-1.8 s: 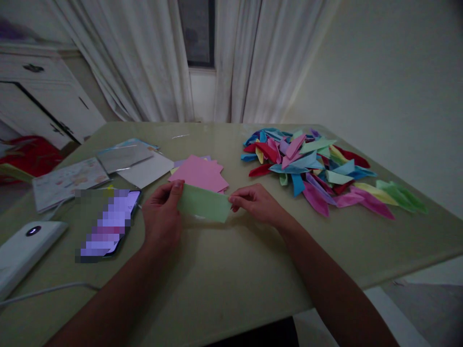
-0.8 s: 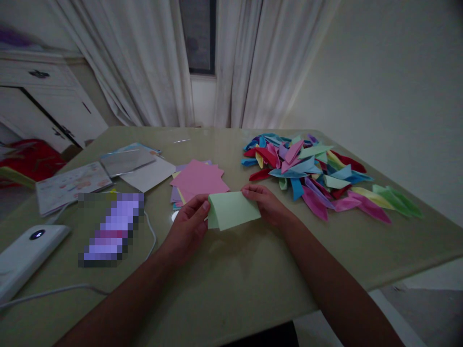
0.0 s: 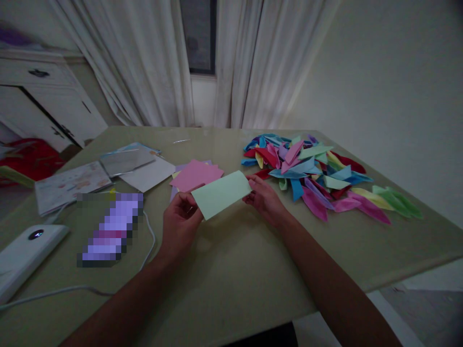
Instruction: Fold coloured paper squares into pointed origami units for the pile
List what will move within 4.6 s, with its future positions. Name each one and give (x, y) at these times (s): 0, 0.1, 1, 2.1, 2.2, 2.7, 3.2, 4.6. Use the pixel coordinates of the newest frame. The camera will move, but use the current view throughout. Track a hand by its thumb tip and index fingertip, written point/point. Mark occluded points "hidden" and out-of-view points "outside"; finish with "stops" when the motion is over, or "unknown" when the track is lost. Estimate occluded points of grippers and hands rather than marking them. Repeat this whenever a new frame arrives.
light green paper square: (221, 195) (221, 194) (228, 193) (230, 211) stops
left hand: (212, 206)/(194, 206) (211, 205)/(196, 207) (214, 206)/(202, 181) (224, 224)/(226, 220) (224, 225)/(226, 224) (220, 227)/(224, 227) (215, 232)/(224, 230) (211, 234)/(223, 230)
right hand: (247, 181)/(245, 180) (247, 180)/(245, 180) (242, 190)/(245, 185) (243, 221)/(247, 227) (245, 219)/(248, 224) (247, 220)/(252, 219) (248, 218)/(252, 219) (251, 219)/(253, 219)

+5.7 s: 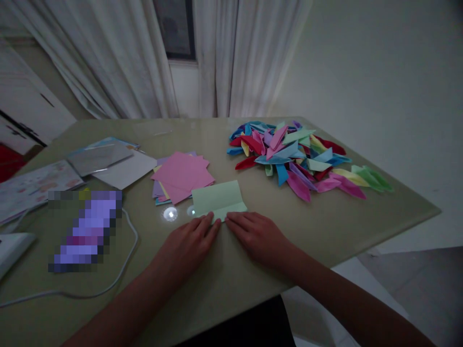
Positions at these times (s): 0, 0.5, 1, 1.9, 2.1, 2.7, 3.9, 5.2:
light green paper square: (218, 201) (219, 201) (216, 213) (218, 220) (219, 221) (219, 218) (219, 211) (220, 211)
left hand: (199, 234)/(218, 222) (189, 240)/(214, 225) (208, 245)/(230, 241) (213, 241)/(215, 226) (210, 232)/(213, 226) (209, 226)/(214, 219) (207, 217)/(212, 212) (211, 234)/(214, 216)
right hand: (236, 231)/(226, 221) (240, 231)/(227, 219) (227, 224)/(227, 208) (233, 239)/(222, 220) (234, 241)/(224, 222) (231, 232)/(222, 219) (231, 211)/(229, 211) (241, 211)/(231, 213)

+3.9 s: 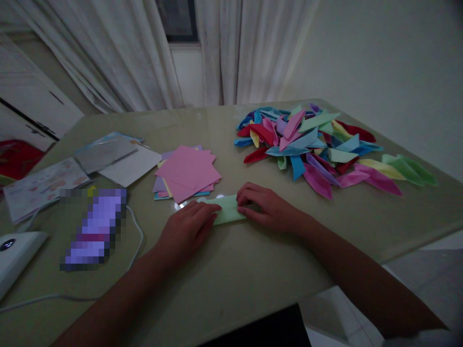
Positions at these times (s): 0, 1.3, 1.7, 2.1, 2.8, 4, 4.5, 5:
left hand: (213, 216)/(219, 210) (219, 234)/(221, 215) (224, 236)/(225, 214) (228, 240)/(223, 217) (230, 242)/(229, 218) (214, 210)/(213, 216) (211, 206)/(213, 199) (211, 209)/(209, 207)
right hand: (239, 210)/(238, 210) (251, 209)/(240, 212) (252, 210)/(243, 213) (252, 209)/(242, 212) (246, 219)/(237, 214) (229, 210)/(231, 213) (236, 204)/(238, 204) (239, 204)/(236, 196)

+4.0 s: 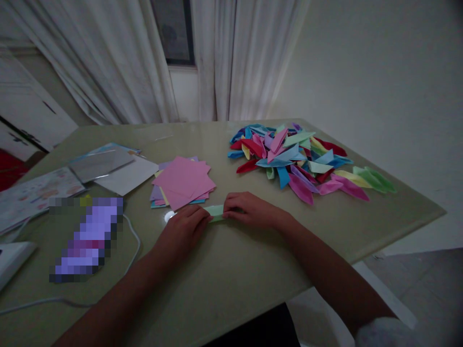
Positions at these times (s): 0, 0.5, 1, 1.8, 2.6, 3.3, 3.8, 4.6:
light green paper square: (216, 212) (218, 212) (219, 216) (219, 213) (223, 192) (222, 194) (212, 197) (212, 192)
left hand: (209, 217)/(208, 223) (206, 213)/(208, 207) (206, 216)/(204, 215) (223, 224)/(231, 240) (198, 202)/(200, 207) (200, 210)/(195, 206) (189, 200)/(174, 204) (204, 217)/(192, 183)
right hand: (223, 216)/(225, 219) (230, 211)/(231, 211) (232, 211)/(229, 204) (217, 208)/(210, 219) (234, 183)/(225, 191) (237, 199)/(223, 181) (229, 191)/(234, 179) (224, 196)/(226, 176)

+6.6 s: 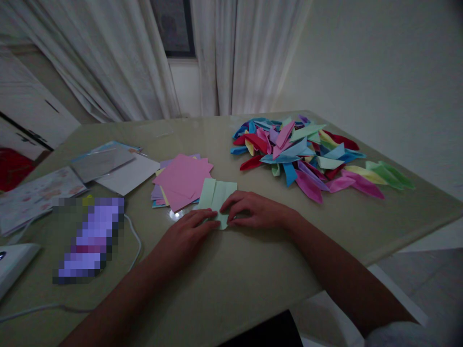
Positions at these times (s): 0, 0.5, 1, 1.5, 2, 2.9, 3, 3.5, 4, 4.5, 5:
light green paper square: (217, 199) (217, 199) (216, 198) (217, 199) (217, 208) (226, 247) stops
left hand: (206, 228)/(221, 226) (209, 233)/(226, 226) (209, 233)/(227, 225) (207, 234)/(226, 224) (212, 248)/(233, 234) (216, 242)/(222, 224) (217, 243)/(223, 225) (219, 242)/(220, 214) (219, 243)/(221, 214) (218, 243)/(225, 217) (219, 243)/(224, 218)
right hand: (231, 224)/(228, 226) (226, 220)/(229, 217) (226, 218)/(230, 215) (228, 219)/(228, 207) (230, 205)/(232, 193) (225, 210)/(224, 203) (226, 211)/(222, 205) (229, 219)/(224, 221) (229, 221)/(222, 223) (232, 220)/(222, 219) (232, 217)/(230, 218)

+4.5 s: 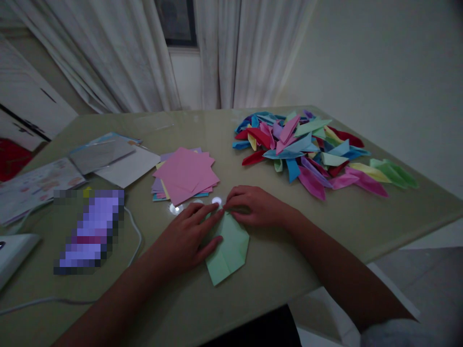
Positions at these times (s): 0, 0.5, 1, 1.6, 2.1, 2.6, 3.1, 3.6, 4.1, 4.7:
light green paper square: (226, 246) (227, 245) (234, 235) (231, 232) (229, 236) stops
left hand: (219, 237)/(226, 211) (220, 238)/(225, 212) (216, 233)/(216, 239) (211, 222)/(211, 204) (208, 215)/(206, 201) (207, 217)/(213, 210) (204, 219)/(215, 214) (202, 220)/(214, 216) (202, 220)/(214, 216) (209, 220)/(212, 219)
right hand: (233, 215)/(223, 214) (234, 212)/(232, 213) (237, 204)/(227, 203) (231, 208)/(223, 204) (226, 217)/(218, 207) (225, 217)/(215, 203) (225, 217)/(215, 203) (225, 217)/(215, 203) (226, 217)/(212, 204) (223, 226)/(212, 205)

